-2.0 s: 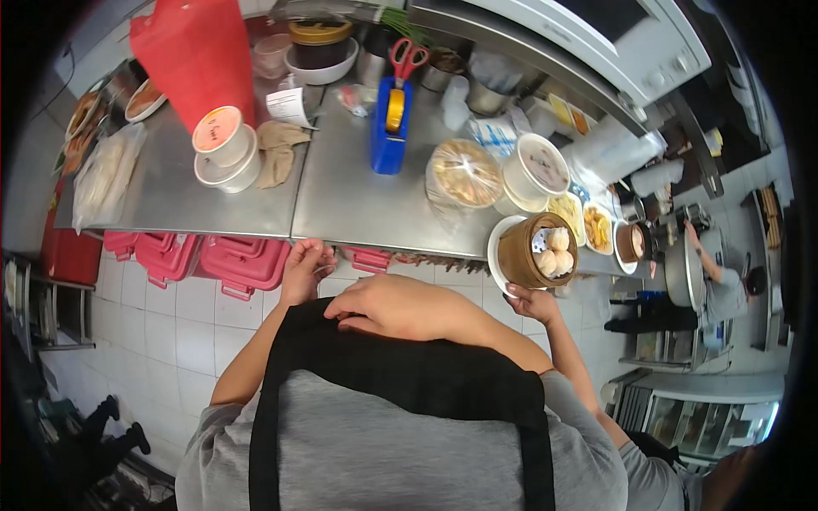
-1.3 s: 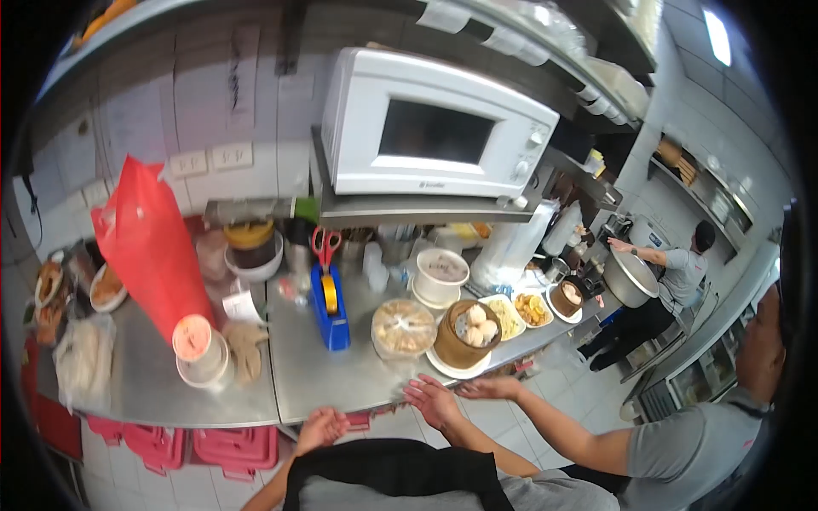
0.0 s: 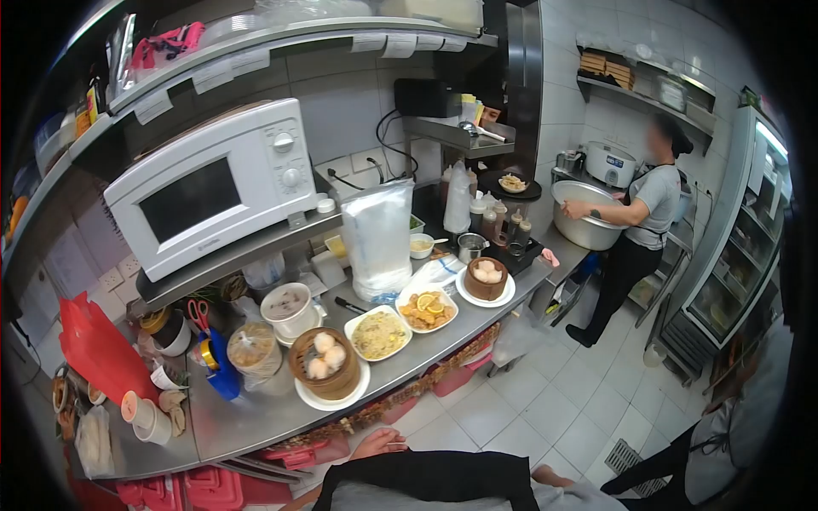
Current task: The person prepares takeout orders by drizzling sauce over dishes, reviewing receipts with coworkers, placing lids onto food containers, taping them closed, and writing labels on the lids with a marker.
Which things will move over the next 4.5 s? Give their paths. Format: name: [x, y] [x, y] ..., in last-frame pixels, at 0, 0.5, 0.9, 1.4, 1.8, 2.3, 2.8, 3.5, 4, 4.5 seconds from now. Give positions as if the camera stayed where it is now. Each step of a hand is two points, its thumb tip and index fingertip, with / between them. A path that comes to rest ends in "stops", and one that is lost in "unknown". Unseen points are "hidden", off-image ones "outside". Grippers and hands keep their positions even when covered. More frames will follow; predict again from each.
left hand: [389, 433]/[395, 434] [463, 375]/[463, 379] [477, 334]/[478, 325] [458, 350]/[453, 346] [430, 344]/[420, 345] [432, 338]/[423, 359] [432, 336]/[423, 362] [430, 327]/[414, 335] [419, 343]/[412, 351] [407, 359]/[404, 361]
right hand: [525, 478]/[529, 478] [527, 474]/[530, 476] [544, 323]/[545, 326] [568, 250]/[569, 253] [563, 244]/[562, 238] [560, 242]/[559, 234] [557, 241]/[556, 237] [567, 232]/[566, 232] [562, 212]/[559, 213] [562, 207]/[559, 207]

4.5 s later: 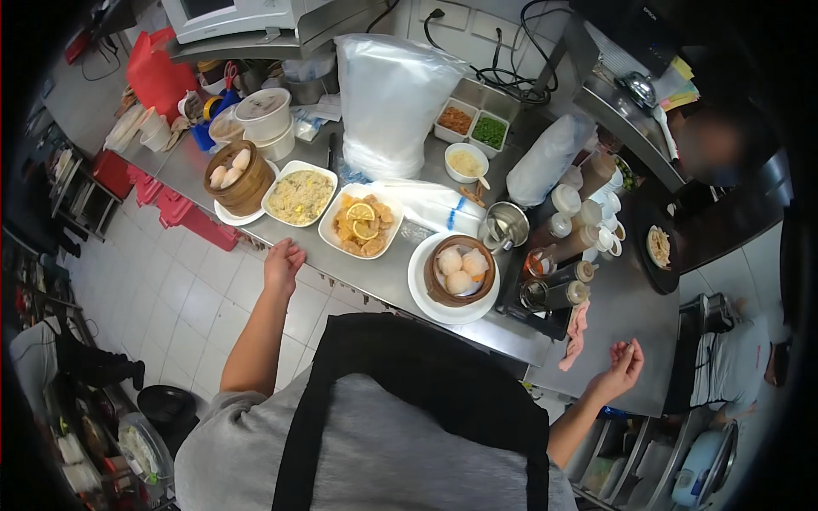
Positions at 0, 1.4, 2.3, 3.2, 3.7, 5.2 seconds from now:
left hand: [285, 240]/[290, 239] [307, 258]/[278, 252] [241, 218]/[235, 217] [236, 197]/[239, 197] [277, 242]/[263, 232] [329, 259]/[324, 254]
right hand: [632, 348]/[632, 341] [661, 332]/[661, 325] [646, 326]/[647, 314] [633, 320]/[632, 312] [653, 263]/[656, 257] [647, 115]/[649, 110]

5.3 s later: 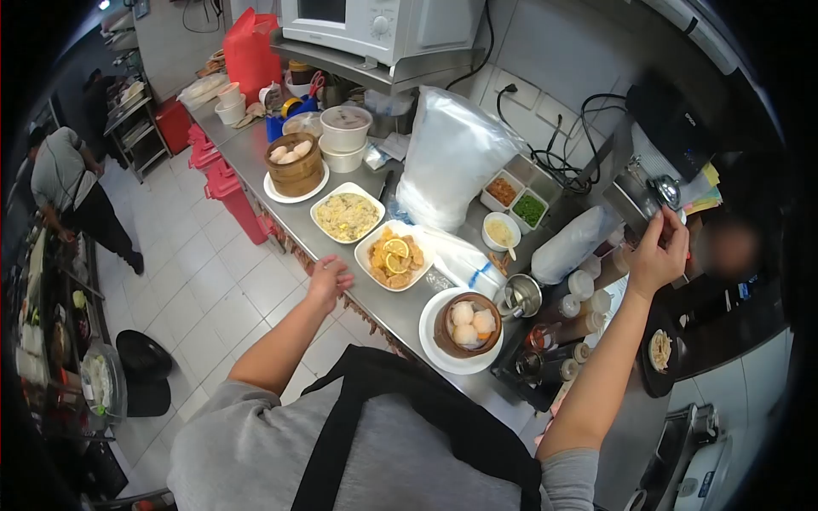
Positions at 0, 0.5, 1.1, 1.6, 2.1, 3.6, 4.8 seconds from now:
left hand: [340, 261]/[336, 259] [330, 230]/[345, 236] [347, 262]/[344, 242] [346, 263]/[344, 244] [346, 262]/[345, 243] [436, 322]/[441, 312] [435, 323]/[438, 312]
right hand: [662, 215]/[665, 208] [666, 219]/[671, 214] [668, 220]/[672, 218] [658, 214]/[662, 210] [657, 214]/[661, 210] [572, 301]/[583, 297] [555, 314]/[579, 297]

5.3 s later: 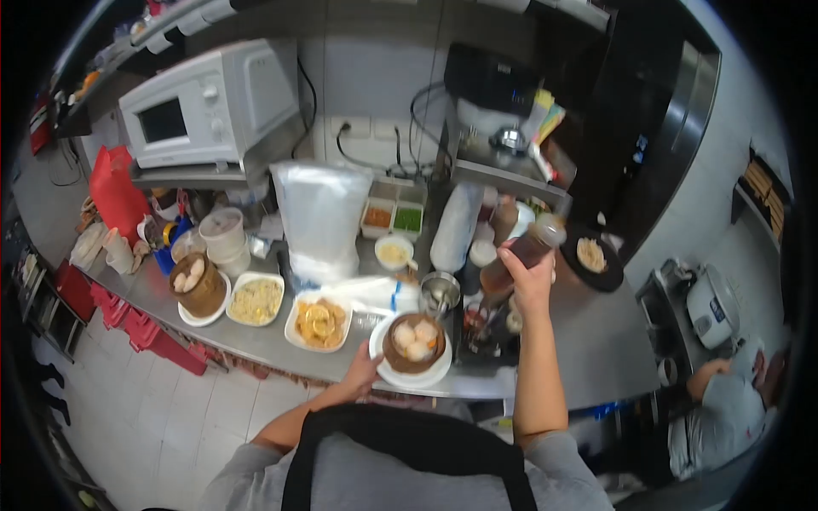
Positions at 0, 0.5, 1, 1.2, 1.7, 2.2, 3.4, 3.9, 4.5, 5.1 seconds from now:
short bamboo dumpling steamer on white plate: [413, 345] [407, 354] [405, 356] [418, 350] [590, 265] [624, 248] [612, 253] stops
squeeze bottle of brown sauce: [521, 254] [444, 349] [458, 352] [488, 344] [614, 342] [601, 336] [601, 336] [600, 340] [609, 322] [407, 321]
left hand: [383, 354]/[378, 340] [375, 355]/[374, 342] [371, 356]/[371, 342] [381, 346]/[382, 331] [563, 267]/[562, 258] [607, 248]/[604, 243] [593, 261]/[583, 259] [588, 338]/[578, 316] [219, 359]/[220, 357] [289, 94]/[292, 92]
right hand: [504, 255]/[531, 228] [450, 370]/[454, 343] [471, 371]/[469, 346] [486, 372]/[492, 339] [610, 336]/[621, 328] [637, 311]/[635, 301] [614, 270]/[612, 269] [593, 351]/[605, 325] [603, 328]/[605, 300] [387, 333]/[407, 314]

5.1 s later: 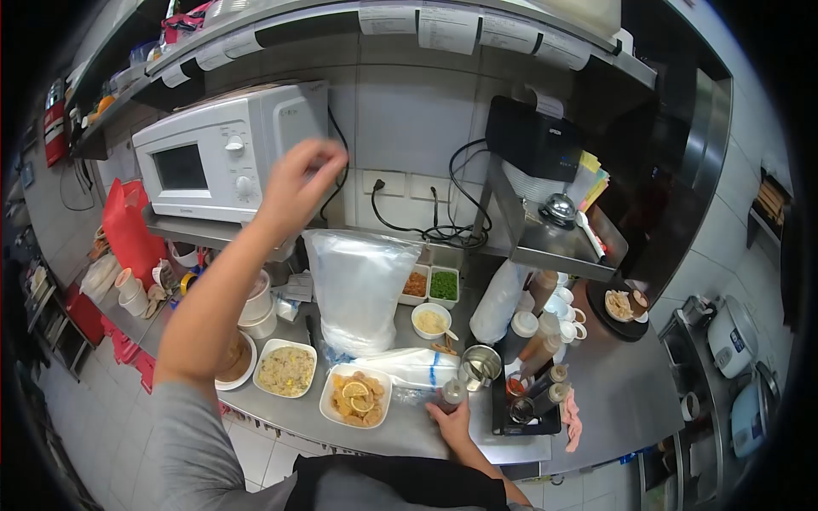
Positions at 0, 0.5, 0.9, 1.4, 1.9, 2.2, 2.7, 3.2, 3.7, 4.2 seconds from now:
squeeze bottle of brown sauce: [450, 397] [447, 400] [447, 400] [447, 400] [447, 400] [447, 400] [447, 400] [325, 351] [225, 325] [224, 318]
white paper order receipt: [447, 29] [511, 38] [449, 279] [218, 340] hidden hidden hidden hidden hidden hidden
left hand: [338, 165]/[340, 161] [517, 58]/[512, 41] [432, 290]/[426, 230] [219, 341]/[221, 323] [306, 264]/[298, 260] [304, 268]/[293, 258] [307, 289]/[306, 282] [185, 346]/[182, 338] [190, 335]/[192, 330] [191, 333]/[194, 328]
right hand: [430, 410]/[450, 391] [466, 455]/[472, 443] [474, 458]/[473, 454] [420, 455]/[417, 449] [369, 428]/[370, 424] [421, 451]/[423, 447] [425, 412]/[475, 392] [315, 369]/[321, 335] [232, 335]/[220, 315] [230, 330]/[224, 311]

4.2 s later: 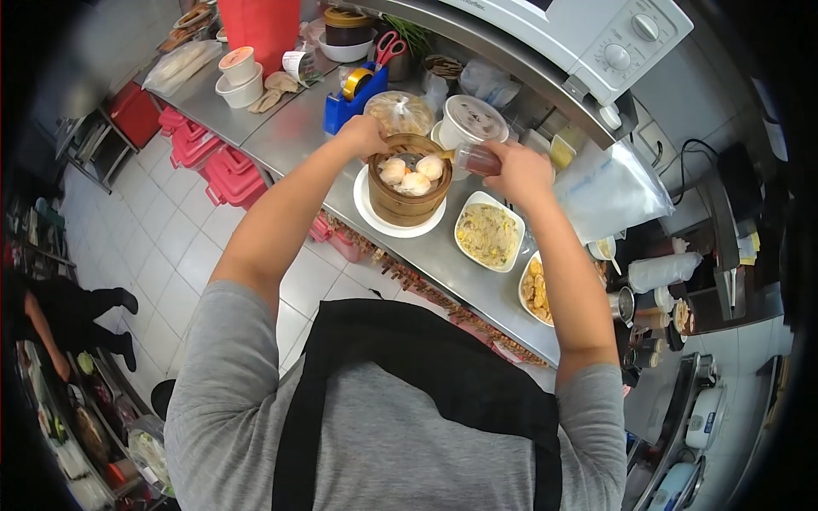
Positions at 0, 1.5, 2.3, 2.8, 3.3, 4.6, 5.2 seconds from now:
tall stacked bamboo dumpling steamer on white plate: [408, 183] [408, 183] [406, 185] [403, 184] [380, 214] [636, 424] [671, 375]
squeeze bottle of brown sauce: [478, 158] [605, 287] [606, 325] stops
left hand: [384, 151]/[383, 144] [396, 143]/[391, 140] [386, 152]/[380, 151] [378, 147]/[386, 165] [354, 178]/[375, 185] [661, 409]/[654, 408] [557, 435]/[550, 428]
right hand: [493, 181]/[488, 152] [600, 283]/[616, 273] [464, 240]/[454, 232] [456, 179]/[438, 177] [449, 218]/[434, 214] [652, 441]/[644, 434] [685, 381]/[681, 370]

